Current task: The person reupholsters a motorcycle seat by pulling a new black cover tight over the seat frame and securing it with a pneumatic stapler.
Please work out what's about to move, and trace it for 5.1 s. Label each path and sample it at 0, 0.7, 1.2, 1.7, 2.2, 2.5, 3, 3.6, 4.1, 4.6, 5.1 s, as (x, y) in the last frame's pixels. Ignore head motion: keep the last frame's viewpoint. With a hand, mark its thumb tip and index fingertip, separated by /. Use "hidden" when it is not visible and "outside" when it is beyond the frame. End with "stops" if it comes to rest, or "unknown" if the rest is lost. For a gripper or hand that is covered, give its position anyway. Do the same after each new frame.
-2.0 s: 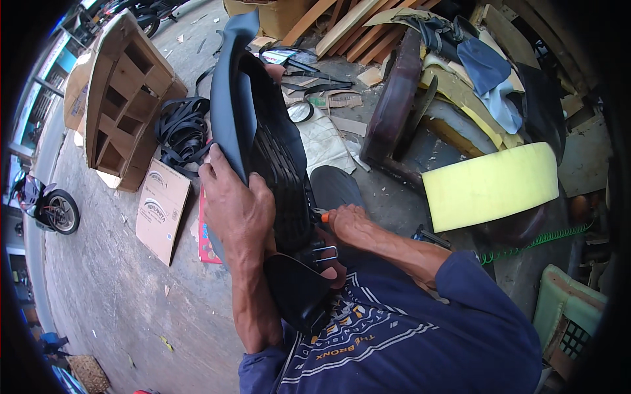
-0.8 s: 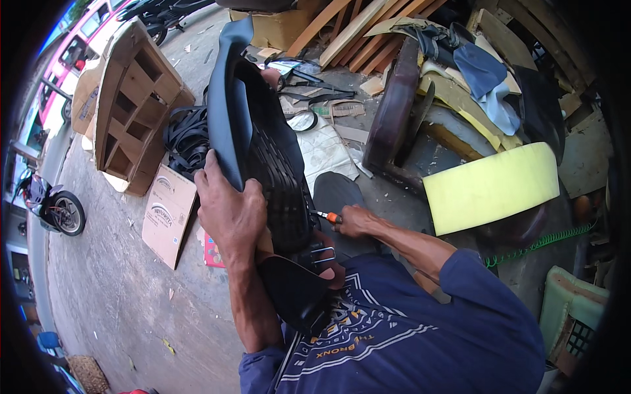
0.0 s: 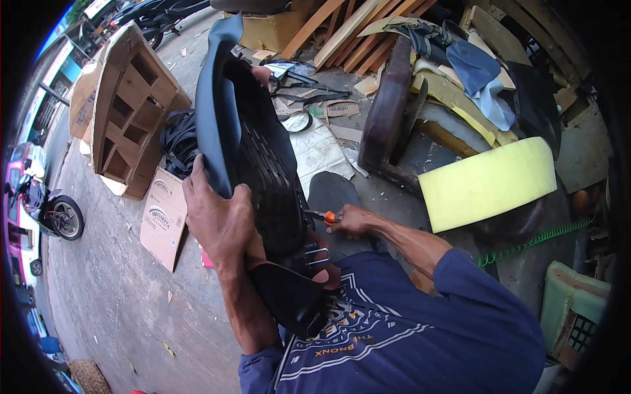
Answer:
motorcycle seat with black cover: (258, 177) (279, 182) (300, 174) (290, 181) (288, 181) (265, 188) (246, 224) (258, 216) (256, 210) (268, 220) (259, 204)
orange-handled pliers: (327, 217) (389, 209) stops
blue pneumatic stapler: (422, 247) (425, 249) (380, 201) (347, 196) (346, 196) (398, 214) (446, 241) stops
left hand: (233, 189)/(196, 158) (233, 192)/(211, 157) (261, 165)/(248, 130) (252, 171)/(234, 145) (253, 171)/(235, 146) (222, 182)/(206, 157) (246, 268)/(234, 256) (269, 251)/(260, 251) (262, 251)/(256, 243) (312, 158)/(289, 162) (319, 132)/(304, 124)
right hand: (330, 232)/(340, 232) (422, 266)/(428, 244) (381, 224)/(388, 221) (357, 222)/(361, 217) (355, 221)/(365, 215) (396, 226)/(401, 218) (337, 214)/(335, 199) (338, 178)/(338, 175) (351, 185)/(348, 179) (355, 170)/(330, 128) (319, 132)/(317, 124)

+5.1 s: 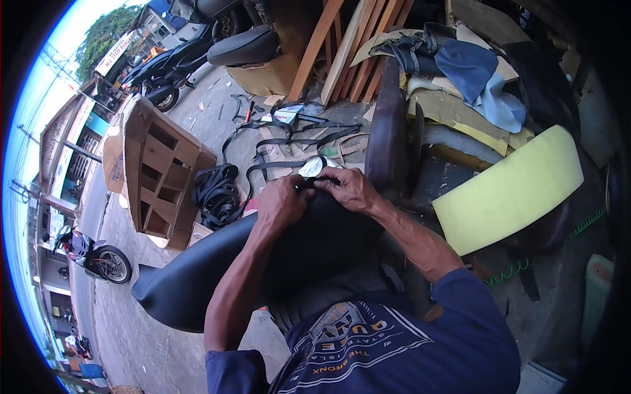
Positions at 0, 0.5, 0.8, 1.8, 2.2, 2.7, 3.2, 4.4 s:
motorcycle seat with black cover: (271, 261) (264, 259) (245, 265) (276, 274) (281, 303) (286, 306) (289, 304) (287, 300)
blue pneumatic stapler: (434, 293) (434, 293) (434, 293) (434, 293) (432, 283) (282, 276) (285, 275) (283, 292)
left hand: (315, 190)/(303, 182) (333, 204)/(314, 191) (318, 196)/(300, 191) (326, 261)/(315, 260) (349, 275)/(344, 269) (358, 276)/(348, 262) (369, 286)/(358, 271) (363, 293)/(357, 281)
right hand: (317, 188)/(316, 179) (316, 189)/(321, 185) (318, 171)/(322, 162) (401, 243)/(404, 235) (444, 288)/(440, 266) (364, 262)/(377, 255) (368, 260)/(378, 252) (365, 271)/(377, 262)

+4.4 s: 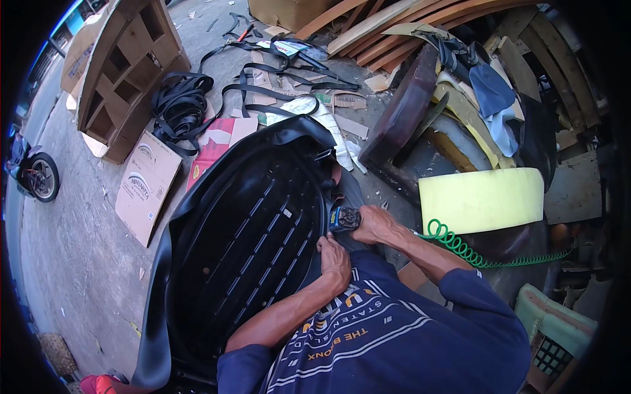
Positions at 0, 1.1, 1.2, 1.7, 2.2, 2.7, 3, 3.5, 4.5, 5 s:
motorcycle seat with black cover: (246, 244) (253, 231) (252, 235) (245, 252) (245, 252) (241, 255) (241, 254) (242, 253) (251, 236) (254, 235)
blue pneumatic stapler: (346, 221) (443, 187) (433, 185) (369, 190) (340, 195) (346, 187) (352, 184) (365, 173) (426, 182) (440, 142)
left hand: (336, 250)/(330, 237) (336, 202)/(329, 199) (332, 210)/(326, 206) (332, 215)/(329, 211) (325, 210)/(331, 199) (327, 216)/(330, 200) (328, 214)/(328, 209) (328, 209)/(323, 209) (343, 186)/(334, 175) (325, 180)/(318, 181)
right hand: (352, 226)/(362, 221) (384, 227)/(389, 223) (380, 228)/(383, 222) (365, 223)/(371, 216) (358, 222)/(367, 217) (357, 211)/(366, 206) (349, 211)/(362, 204) (356, 205)/(363, 199) (376, 220)/(381, 219) (369, 200)/(373, 198)

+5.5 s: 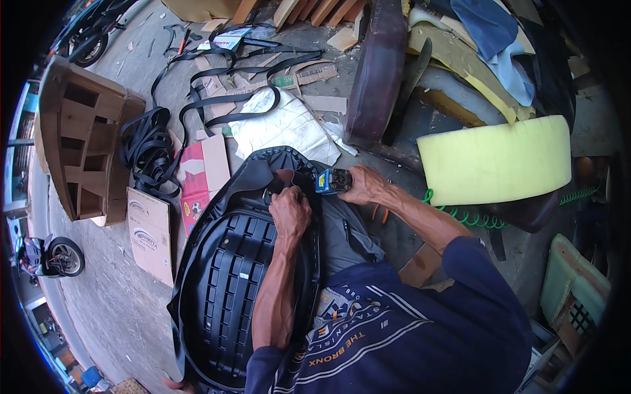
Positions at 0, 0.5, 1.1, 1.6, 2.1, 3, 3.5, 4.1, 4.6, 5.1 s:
blue pneumatic stapler: (335, 182) (338, 176) (326, 178) (338, 184) (336, 176) (337, 182) (323, 190) (320, 193) (385, 208) (354, 230)
left hand: (304, 194)/(298, 196) (302, 195)/(299, 194) (306, 195)/(302, 194) (305, 194)/(301, 193) (305, 194)/(301, 192) (308, 194)/(301, 189) (302, 192)/(301, 190) (302, 192)/(302, 190) (296, 198)/(288, 194) (317, 236)/(310, 234)
right hand: (342, 192)/(350, 180) (344, 189)/(351, 179) (334, 189)/(345, 181) (340, 194)/(348, 185) (341, 190)/(346, 175) (342, 200)/(343, 187) (329, 200)/(334, 186) (324, 207)/(330, 193) (388, 221)/(391, 210) (360, 244)/(360, 229)

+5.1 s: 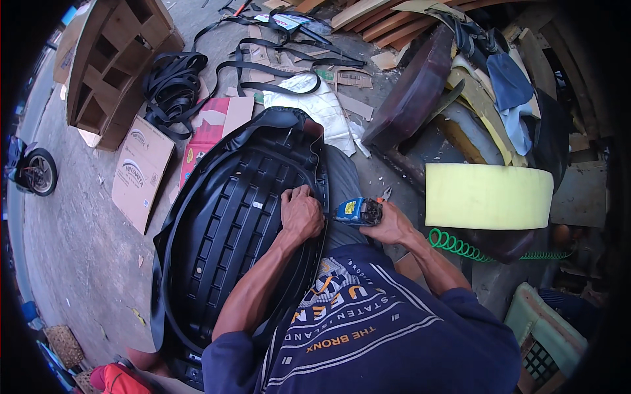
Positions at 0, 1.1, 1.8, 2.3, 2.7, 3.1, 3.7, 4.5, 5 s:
motorcycle seat with black cover: (242, 231) (242, 244) (246, 233) (246, 232) (244, 233) (245, 237) (245, 242) (249, 246) (241, 245)
blue pneumatic stapler: (360, 213) (315, 208) (357, 203) (356, 204) (348, 210) (328, 207) (350, 203) (320, 206) (390, 201)
left hand: (322, 213)/(315, 209) (282, 162)/(294, 154) (331, 210)/(321, 200) (327, 211)/(320, 203) (326, 202)/(318, 185) (313, 182)/(316, 179) (300, 169)/(308, 165) (301, 167)/(311, 161) (280, 164)/(287, 157)
right hand: (364, 227)/(365, 215) (337, 214)/(346, 201) (367, 213)/(373, 205) (364, 214)/(370, 205) (358, 219)/(367, 210) (348, 213)/(358, 204) (364, 208)/(372, 199) (344, 201)/(353, 192) (387, 207)/(392, 204)

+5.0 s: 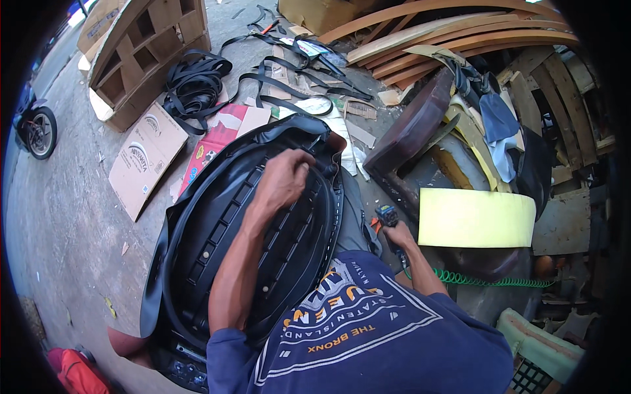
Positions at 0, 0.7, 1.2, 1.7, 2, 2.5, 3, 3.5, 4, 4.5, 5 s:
motorcycle seat with black cover: (251, 236) (249, 231) (245, 231) (235, 229) (211, 199) (213, 185) (214, 209) (247, 218) (255, 208) stops
blue pneumatic stapler: (388, 219) hidden hidden (396, 265) stops
small metal cutting blade: hidden hidden hidden hidden hidden hidden (421, 319) (393, 290) (321, 215) hidden hidden
left hand: (304, 164)/(309, 159) (210, 178)/(188, 160) (128, 321)/(132, 314) (135, 241)/(134, 224) (136, 220)/(149, 235) (154, 208)/(159, 222) (150, 223)/(151, 232) (178, 199)/(176, 206) (192, 203)/(174, 196) stops
right hand: (383, 227)/(387, 226) (337, 153)/(343, 154) (328, 156)/(321, 154) (377, 217)/(377, 217) (388, 269)/(387, 266) (411, 302)/(413, 302) (419, 321)/(421, 321) (362, 239)/(366, 225) (326, 215)/(336, 218) (319, 211)/(322, 217) (320, 223)/(325, 217)

